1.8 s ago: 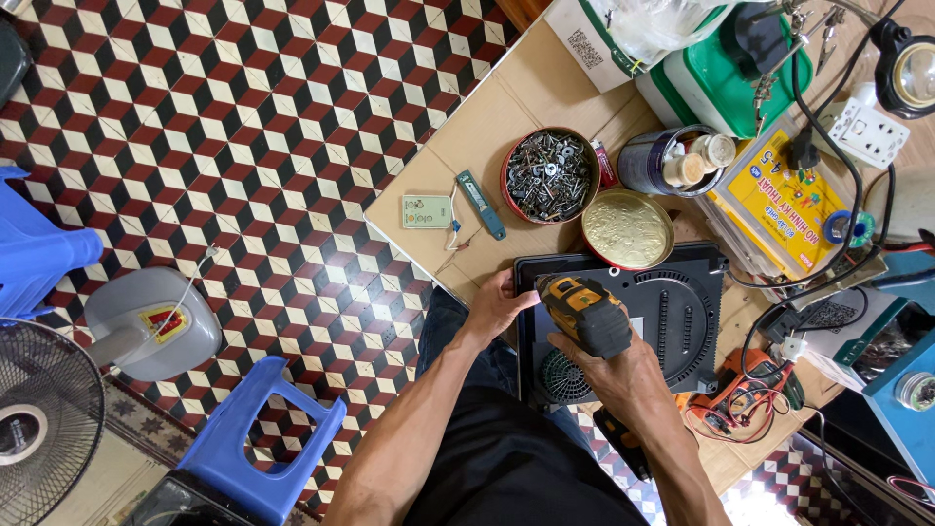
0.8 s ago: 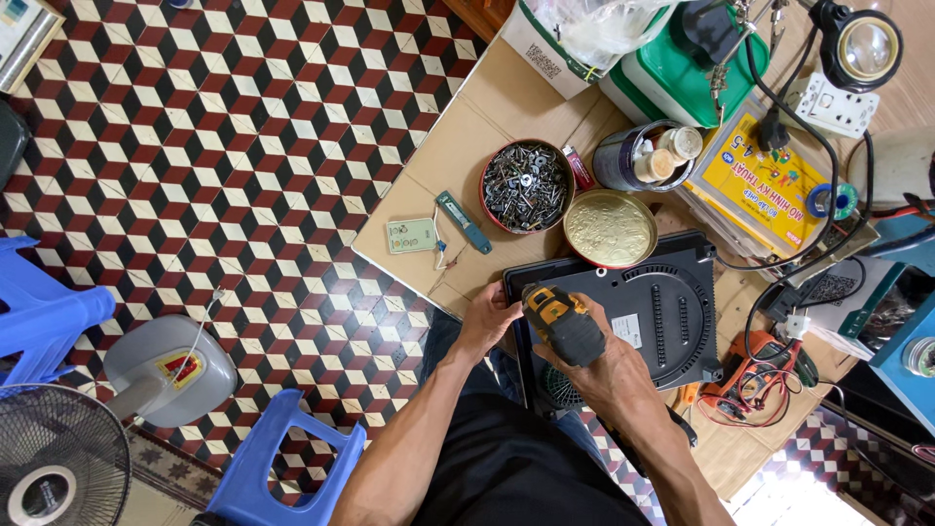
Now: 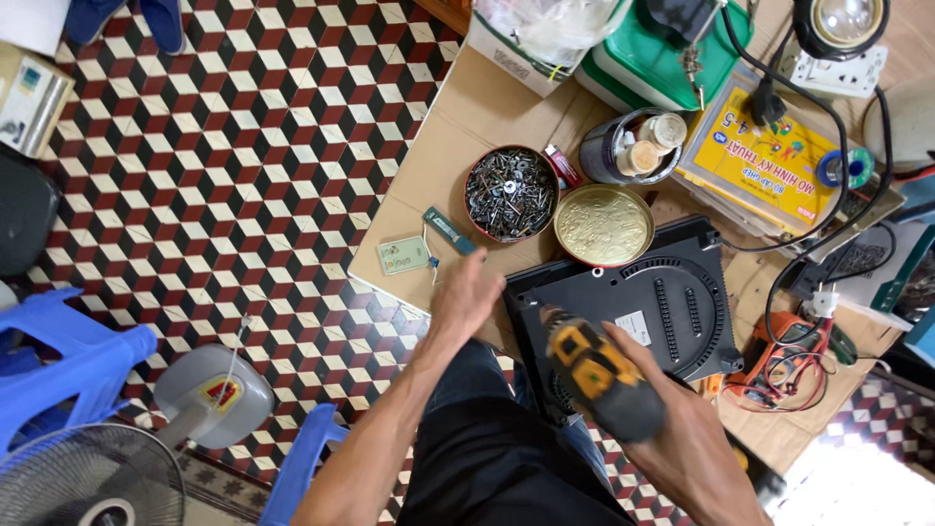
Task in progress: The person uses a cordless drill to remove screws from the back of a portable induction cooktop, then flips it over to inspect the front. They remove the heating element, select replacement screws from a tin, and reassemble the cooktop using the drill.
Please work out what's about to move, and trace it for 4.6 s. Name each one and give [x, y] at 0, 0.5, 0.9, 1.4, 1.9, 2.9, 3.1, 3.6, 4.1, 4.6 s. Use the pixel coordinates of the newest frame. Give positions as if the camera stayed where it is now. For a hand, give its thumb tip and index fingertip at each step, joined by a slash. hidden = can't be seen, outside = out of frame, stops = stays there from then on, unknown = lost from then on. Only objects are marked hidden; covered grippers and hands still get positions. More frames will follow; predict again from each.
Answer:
yellow and black cordless drill: [599, 374] [663, 394] [659, 395] [648, 393] [638, 397] [638, 409] stops
left hand: [502, 277]/[482, 250] [520, 215]/[522, 199] [533, 221]/[537, 196] [525, 221]/[521, 202] [530, 213]/[521, 204] [528, 208]/[536, 194] [527, 209]/[528, 200] [514, 217]/[512, 208] [508, 221]/[510, 211] [520, 231]/[514, 204]
right hand: [594, 410]/[613, 322] [646, 447]/[623, 402] [626, 443]/[623, 408] [611, 419]/[633, 391] [605, 438]/[611, 392] [601, 435]/[625, 420] [606, 433]/[632, 423] [610, 434]/[634, 430] [606, 430]/[635, 419] [606, 428]/[642, 399]

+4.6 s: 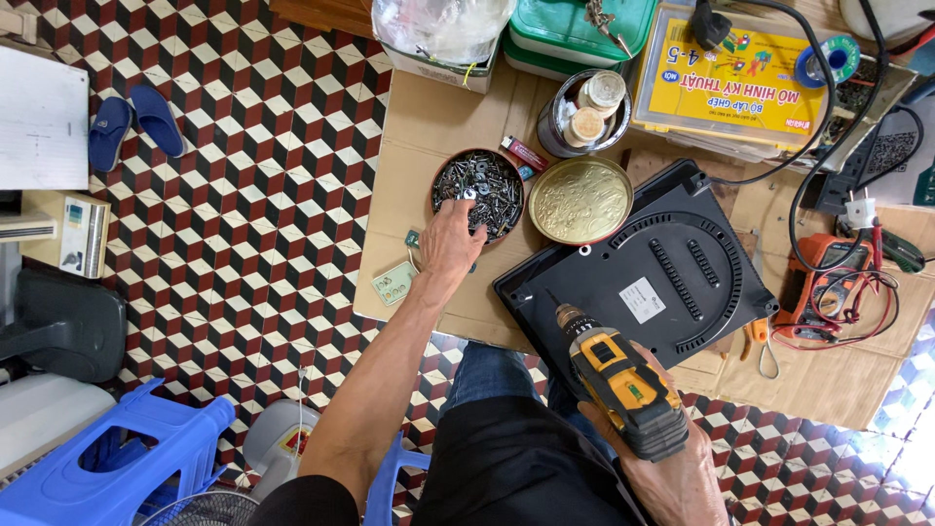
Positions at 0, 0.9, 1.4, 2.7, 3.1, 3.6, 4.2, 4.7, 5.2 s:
yellow and black cordless drill: [624, 383] [621, 386] [614, 388] [750, 425] [869, 481] [848, 473] [869, 471] [851, 451] [872, 419]
small metal screw: hidden hidden [475, 205] [600, 262] [700, 319] [707, 320] [745, 334] hidden hidden
left hand: [485, 229]/[470, 205] [477, 218]/[480, 208] [475, 209]/[471, 204] [584, 249]/[598, 255] [684, 301]/[690, 312] [702, 307]/[712, 315] [741, 338]/[748, 331] [758, 338]/[753, 318] [759, 332]/[759, 322]
right hand: [587, 413]/[628, 373] [583, 416]/[624, 370] [577, 418]/[624, 363] [699, 450]/[704, 429] [815, 503]/[804, 485] [809, 504]/[810, 474] [827, 494]/[827, 467] [812, 474]/[819, 459] [838, 442]/[837, 427]

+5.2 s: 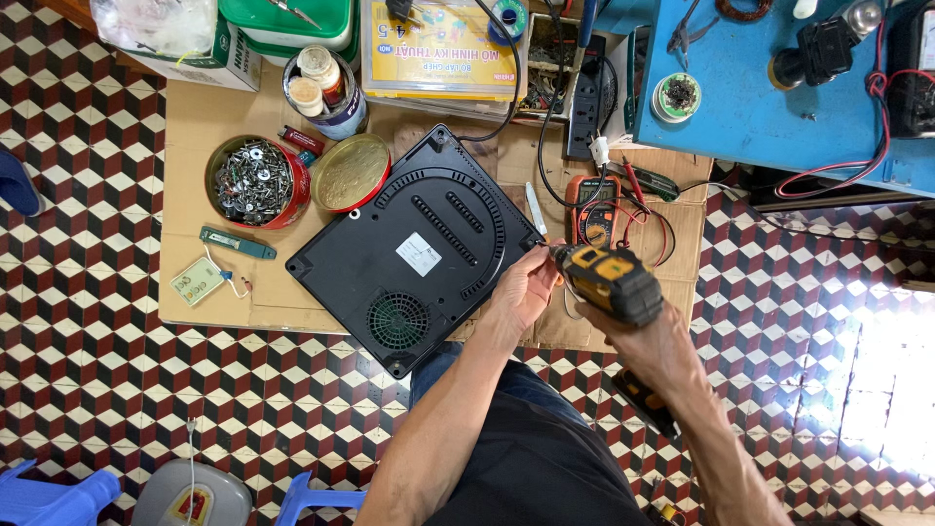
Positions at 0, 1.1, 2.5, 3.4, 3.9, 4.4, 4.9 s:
yellow and black cordless drill: [611, 285] [580, 225] [573, 218] stops
left hand: [545, 251]/[547, 244] [496, 272]/[502, 278] [579, 212]/[565, 185] [583, 217]/[566, 187] [581, 223]/[562, 193] stops
right hand: [584, 311]/[599, 305] [556, 260]/[564, 247] [552, 255]/[563, 239] [553, 256]/[564, 232] [553, 262]/[561, 219] stops

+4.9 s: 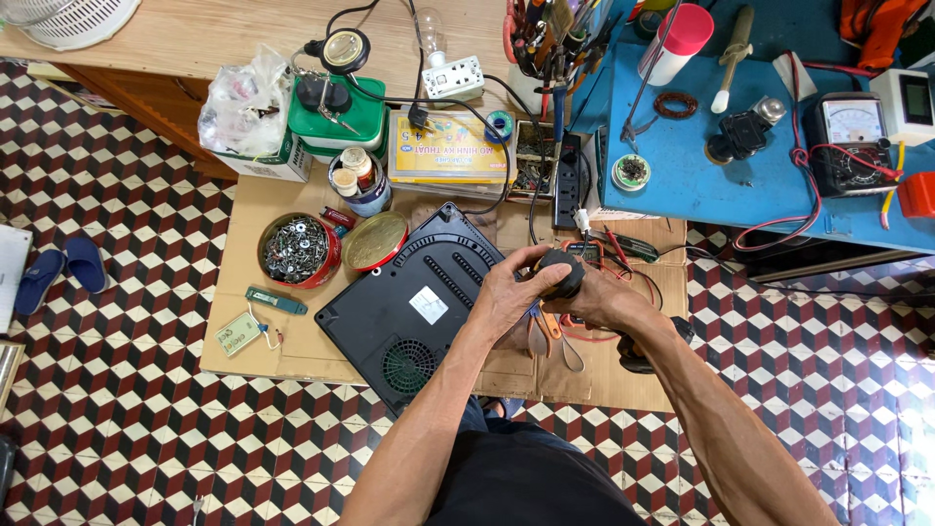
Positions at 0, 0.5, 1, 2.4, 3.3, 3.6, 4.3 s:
yellow and black cordless drill: [561, 275] [580, 259] [672, 342] [655, 346] [673, 315] stops
black portable induction cooktop: [427, 305] [427, 305] [428, 295] [425, 273] [433, 316] stops
left hand: [561, 272]/[551, 250] [513, 253]/[511, 241] [523, 301]/[527, 275] [499, 313]/[502, 275] [546, 289]/[545, 260] [545, 287]/[543, 262] [424, 306]/[414, 271]
right hand: [546, 309]/[553, 278] [566, 297]/[577, 284] [642, 350]/[658, 344] [654, 344]/[635, 336] [541, 285]/[530, 288] [540, 284]/[527, 288] [519, 302]/[543, 282]

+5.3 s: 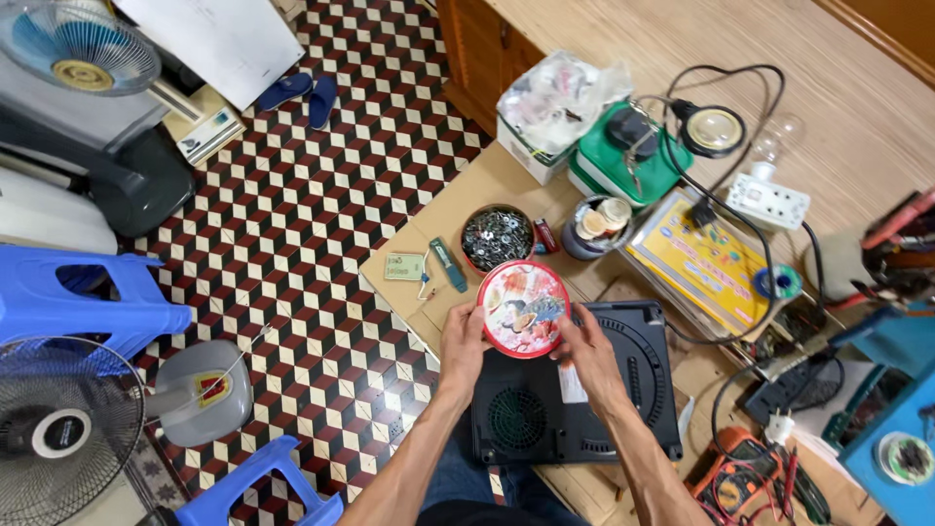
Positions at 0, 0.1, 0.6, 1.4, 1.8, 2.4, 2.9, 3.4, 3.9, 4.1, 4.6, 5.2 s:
round tin lid, gold inside with red printed top: [523, 308] [508, 303] [499, 234] [500, 233] [496, 235] [498, 227] stops
pale green handwritten card: [405, 266] [405, 266] [405, 266] [405, 266] [405, 266] [403, 265] [428, 294] [395, 412] [366, 443] [356, 453] [346, 397] [407, 270]
left hand: [477, 308]/[482, 304] [461, 302]/[466, 299] [463, 233]/[457, 229] [478, 252]/[467, 244] [473, 257]/[464, 249] [393, 290]/[394, 247] [422, 319]/[425, 281] [371, 413]/[386, 399] [358, 452]/[365, 435] [350, 462]/[355, 437] [353, 398]/[355, 382] [413, 273]/[412, 269]
right hand: [562, 324]/[571, 306] [540, 311]/[549, 291] [525, 242]/[539, 228] [513, 244]/[527, 238] [511, 250]/[525, 238] [498, 268]/[526, 246] [446, 285]/[451, 270] [409, 419]/[416, 396] [387, 443]/[397, 424] [379, 451]/[387, 429] [435, 430]/[443, 407] [531, 519]/[540, 512]

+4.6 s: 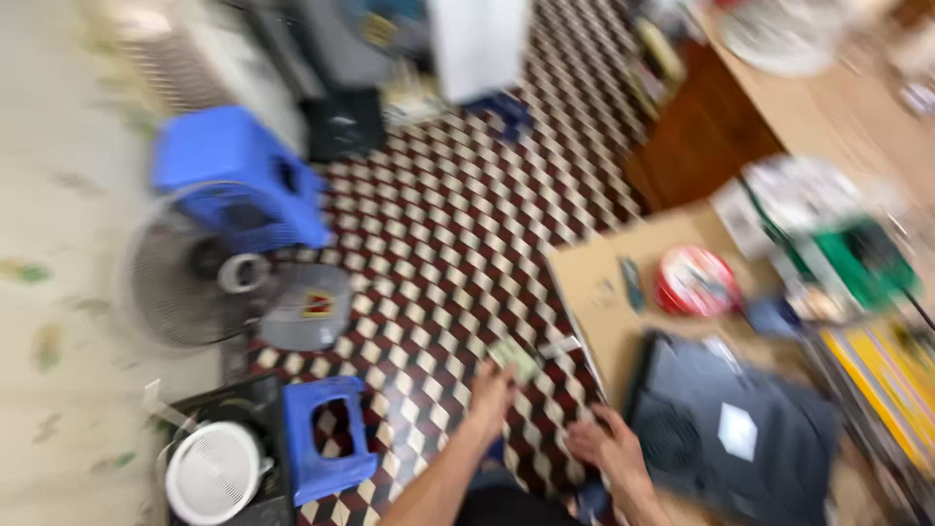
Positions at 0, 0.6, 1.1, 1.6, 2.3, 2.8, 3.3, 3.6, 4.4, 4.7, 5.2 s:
black portable induction cooktop: [730, 427] [730, 427] [730, 427] [734, 445] [733, 459] [733, 448] [724, 440] [724, 437] [721, 440] [715, 444] [748, 439]
pale green handwritten card: [513, 359] [582, 280] stops
black power plug with cord: [913, 337] [913, 337] [913, 337] [913, 337] [913, 337] [913, 337] [913, 337] [913, 337] [914, 314] [921, 301] outside
left hand: [512, 364]/[509, 353] [579, 287]/[576, 284] [599, 375]/[600, 390] [621, 467]/[617, 437] [600, 459]/[601, 474] [627, 440]/[598, 413] [662, 419]/[631, 400] [667, 421]/[640, 409] [635, 433]/[608, 427] [627, 441]/[604, 426] [664, 428]/[633, 422]
right hand: [585, 428]/[587, 413] outside outside outside [642, 476]/[641, 461] [774, 463]/[775, 463] [831, 480]/[829, 482] [837, 472]/[826, 477] [925, 291]/outside [911, 296]/outside outside

